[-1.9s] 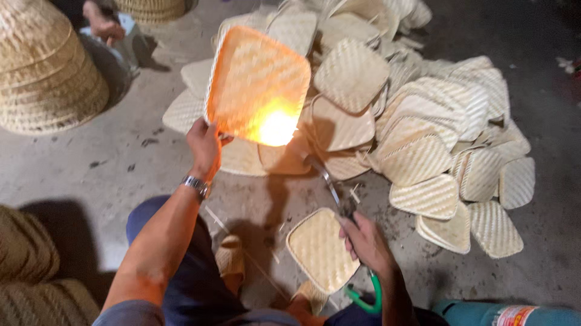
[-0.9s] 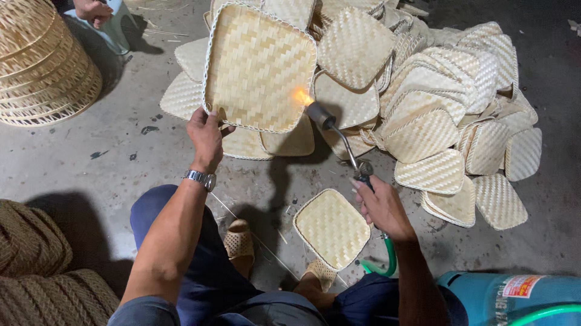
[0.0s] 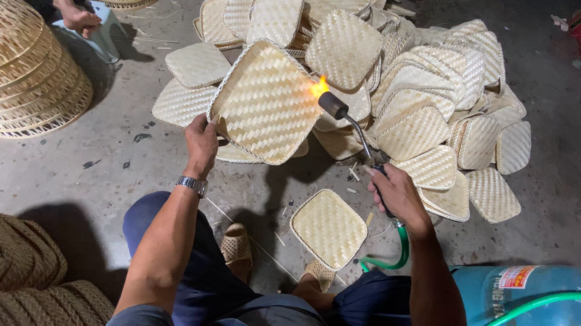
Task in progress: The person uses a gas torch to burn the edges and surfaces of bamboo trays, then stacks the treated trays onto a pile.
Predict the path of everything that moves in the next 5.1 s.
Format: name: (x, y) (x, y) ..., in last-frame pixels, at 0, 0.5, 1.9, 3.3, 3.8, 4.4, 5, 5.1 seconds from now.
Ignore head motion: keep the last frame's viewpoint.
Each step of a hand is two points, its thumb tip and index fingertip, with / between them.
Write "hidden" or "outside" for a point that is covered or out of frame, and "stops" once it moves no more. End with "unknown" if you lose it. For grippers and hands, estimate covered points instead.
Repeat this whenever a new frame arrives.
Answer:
gas torch with green hose: (367, 149) (366, 152) (330, 153) (388, 153) (335, 183) (351, 168) (364, 167) (362, 171)
square woven bamboo tray: (266, 102) (269, 118) (297, 127) (316, 195) (288, 161) (281, 148) (275, 132) (272, 127)
left hand: (216, 117)/(219, 113) (221, 114)/(217, 113) (247, 143)/(251, 139) (285, 155)/(289, 151) (258, 147)/(257, 147) (246, 141)/(248, 134) (233, 135)/(235, 127) (231, 131)/(232, 126)
right hand: (370, 170)/(372, 184) (373, 174)/(375, 188) (330, 174)/(330, 188) (374, 191)/(384, 185) (343, 207)/(347, 222) (357, 192)/(359, 206) (369, 191)/(374, 205) (368, 193)/(372, 208)

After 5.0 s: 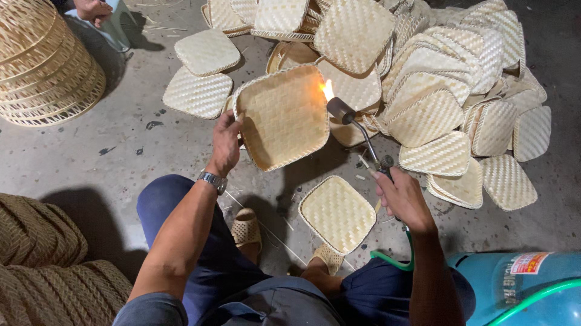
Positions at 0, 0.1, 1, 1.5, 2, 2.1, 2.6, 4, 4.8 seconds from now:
gas torch with green hose: (371, 150) (370, 155) (331, 178) (360, 161) (343, 141) (335, 166) (365, 142) (369, 153) (343, 158)
square woven bamboo tray: (282, 117) (279, 111) (262, 84) (269, 86) (288, 107) (288, 106) (294, 126) (307, 152) (281, 117)
left hand: (240, 120)/(242, 112) (238, 116)/(239, 111) (223, 108)/(221, 101) (227, 109)/(226, 102) (244, 115)/(245, 111) (244, 113)/(246, 109) (249, 121)/(254, 111) (302, 145)/(303, 140) (258, 112)/(263, 114)
right hand: (376, 174)/(381, 189) (375, 177)/(379, 192) (339, 199)/(345, 211) (363, 181)/(365, 194) (347, 164)/(350, 177) (342, 186)/(349, 199) (371, 167)/(374, 182) (359, 177)/(361, 181) (351, 182)/(349, 198)

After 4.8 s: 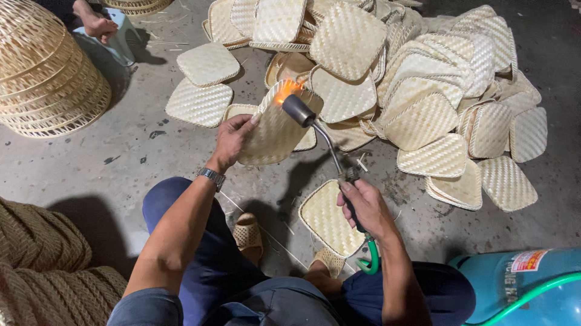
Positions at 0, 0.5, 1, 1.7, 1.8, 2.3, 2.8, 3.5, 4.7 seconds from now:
gas torch with green hose: (337, 162) (337, 161) (347, 158) (333, 165) (321, 171) (317, 181) (355, 176) (377, 160) (340, 152)
square woven bamboo tray: (277, 125) (285, 124) (281, 117) (280, 106) (276, 106) (237, 86) (247, 79) (264, 108) (296, 116)
left hand: (255, 120)/(260, 122) (250, 119)/(255, 125) (238, 117)/(245, 116) (233, 112)/(243, 107) (232, 111)/(242, 104) (197, 107)/(206, 93) (194, 92)/(206, 80) (208, 96)/(219, 92) (259, 112)/(269, 108)
right hand: (345, 185)/(343, 201) (345, 186)/(344, 203) (357, 184)/(352, 197) (339, 187)/(340, 204) (331, 193)/(333, 210) (332, 206)/(336, 223) (366, 200)/(365, 217) (389, 183)/(387, 202) (353, 172)/(359, 189)

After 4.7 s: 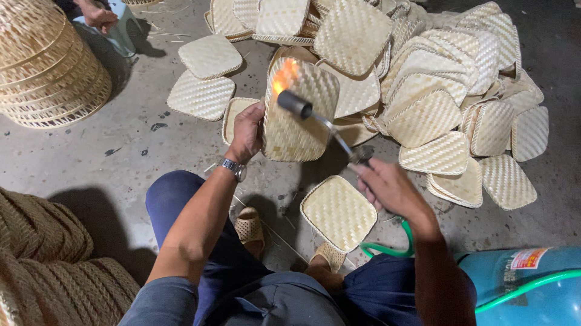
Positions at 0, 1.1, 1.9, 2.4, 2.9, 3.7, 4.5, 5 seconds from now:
gas torch with green hose: (346, 148) hidden hidden (382, 145) (386, 156) (370, 168) (345, 157) (357, 143)
square woven bamboo tray: (300, 110) outside outside outside hidden hidden hidden hidden
square woven bamboo tray: (339, 214) (339, 214) (339, 214) (339, 214) (328, 212) (286, 93) (255, 69) (266, 78)
left hand: (262, 106)/(272, 103) (27, 252)/(7, 234) outside (291, 180)/(285, 161) (296, 202)/(299, 196) (249, 123)/(247, 122) (219, 102)/(214, 104) (224, 101)/(220, 106)

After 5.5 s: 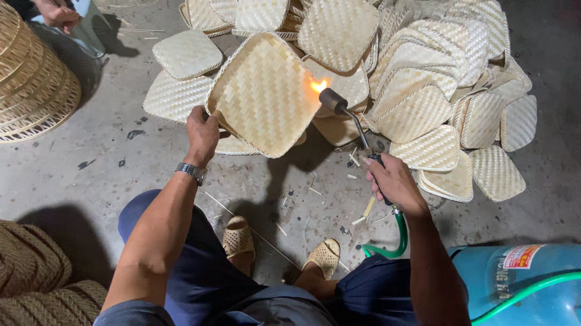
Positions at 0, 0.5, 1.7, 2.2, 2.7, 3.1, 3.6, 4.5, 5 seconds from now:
gas torch with green hose: (364, 140) (356, 123) (340, 158) (354, 123) (330, 111) (387, 106) (399, 113) (344, 129) (349, 124)
square woven bamboo tray: (264, 94) (273, 109) (264, 89) (273, 149) (283, 174) (319, 148) (314, 133) (296, 125) (287, 115)
left hand: (219, 110)/(218, 110) (227, 115)/(226, 115) (223, 112)/(221, 111) (235, 114)/(235, 109) (296, 134)/(303, 126) (272, 174)/(232, 158) (270, 171)/(274, 166) (257, 148)/(262, 149) (249, 145)/(251, 143)
right hand: (365, 160)/(370, 176) (359, 144)/(363, 159) (344, 178)/(349, 189) (349, 157)/(357, 165) (323, 154)/(343, 142) (364, 137)/(378, 139) (390, 132)/(390, 142) (347, 157)/(348, 168) (356, 148)/(359, 163)

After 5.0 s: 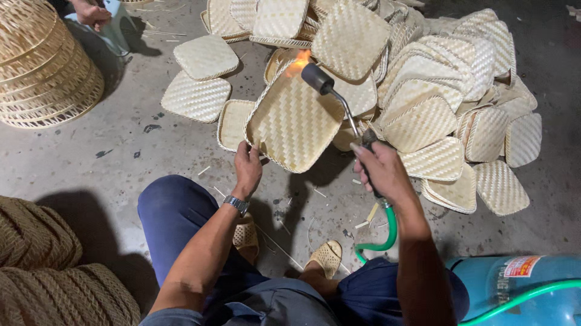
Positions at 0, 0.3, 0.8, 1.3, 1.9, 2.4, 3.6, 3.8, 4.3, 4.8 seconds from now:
gas torch with green hose: (353, 126) (377, 137) (364, 160) (343, 179) (356, 171) (390, 146) (386, 165) (375, 186) (397, 169) (375, 174)
square woven bamboo tray: (295, 116) (286, 108) (281, 98) (274, 89) (270, 88) (283, 99) (291, 119) (284, 99) (286, 104) (277, 102)
left hand: (256, 144)/(259, 142) (248, 140)/(250, 137) (243, 137)/(246, 136) (237, 132)/(240, 127) (233, 129)/(236, 123) (236, 120)/(240, 117) (248, 106)/(245, 108) (233, 83)/(234, 85) (249, 73)/(253, 67) (262, 82)/(269, 72)
right hand: (358, 148)/(360, 163) (383, 158)/(384, 175) (373, 175)/(377, 189) (356, 198)/(361, 211) (370, 190)/(376, 206) (395, 166)/(397, 181) (388, 192)/(386, 202) (387, 205)/(387, 218) (407, 196)/(403, 212) (387, 201)/(388, 216)

